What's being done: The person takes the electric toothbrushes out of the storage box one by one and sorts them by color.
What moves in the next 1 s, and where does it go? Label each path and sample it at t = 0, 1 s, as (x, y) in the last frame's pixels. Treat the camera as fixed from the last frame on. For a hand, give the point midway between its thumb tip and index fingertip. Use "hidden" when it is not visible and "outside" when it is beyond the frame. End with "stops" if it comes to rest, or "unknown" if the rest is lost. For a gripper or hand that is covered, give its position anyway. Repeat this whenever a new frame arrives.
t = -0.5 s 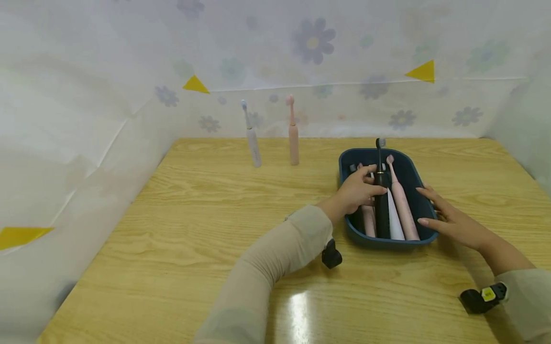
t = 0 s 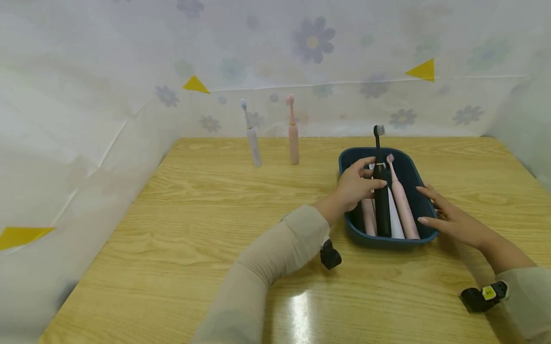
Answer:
black electric toothbrush: (381, 192) (344, 169)
left hand: (386, 170) (346, 148)

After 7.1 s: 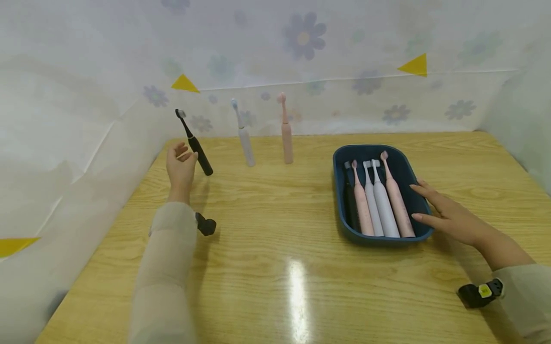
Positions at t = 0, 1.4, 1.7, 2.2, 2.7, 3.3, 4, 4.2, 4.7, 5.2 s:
left hand: (193, 148) (258, 149) (274, 153) (301, 157) (333, 167) (366, 177) (387, 185) (389, 186) stops

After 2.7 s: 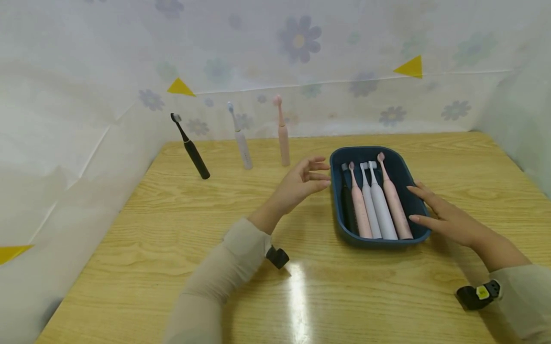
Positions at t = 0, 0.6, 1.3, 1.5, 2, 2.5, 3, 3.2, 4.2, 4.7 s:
white electric toothbrush: (381, 205) (381, 205) (381, 205) (381, 205) (381, 205) (381, 206) (381, 204) (383, 202) (382, 197) (375, 191)
left hand: (330, 169) (363, 179) (384, 186) (386, 187) (388, 188) (388, 189) (389, 189) (392, 187) (389, 176) (380, 168)

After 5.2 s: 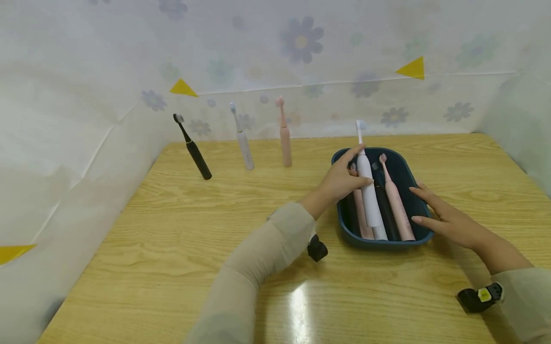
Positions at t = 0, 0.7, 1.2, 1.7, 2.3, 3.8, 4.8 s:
white electric toothbrush: (368, 184) (355, 181) (333, 177) (307, 174) (277, 173) (239, 162) (239, 158)
left hand: (372, 161) (357, 154) (328, 148) (298, 147) (271, 151) (240, 151) (243, 151)

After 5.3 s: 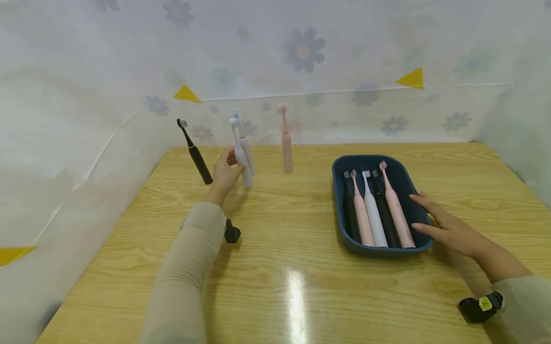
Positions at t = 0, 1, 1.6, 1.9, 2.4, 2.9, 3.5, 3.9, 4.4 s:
left hand: (245, 157) (236, 160) (249, 160) (262, 162) (296, 169) (336, 180) (367, 187) (380, 187) (385, 189)

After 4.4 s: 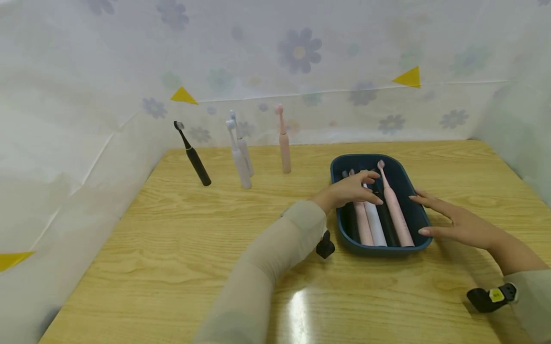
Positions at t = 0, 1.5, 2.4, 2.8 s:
left hand: (384, 188) (397, 197) (395, 191) (399, 188)

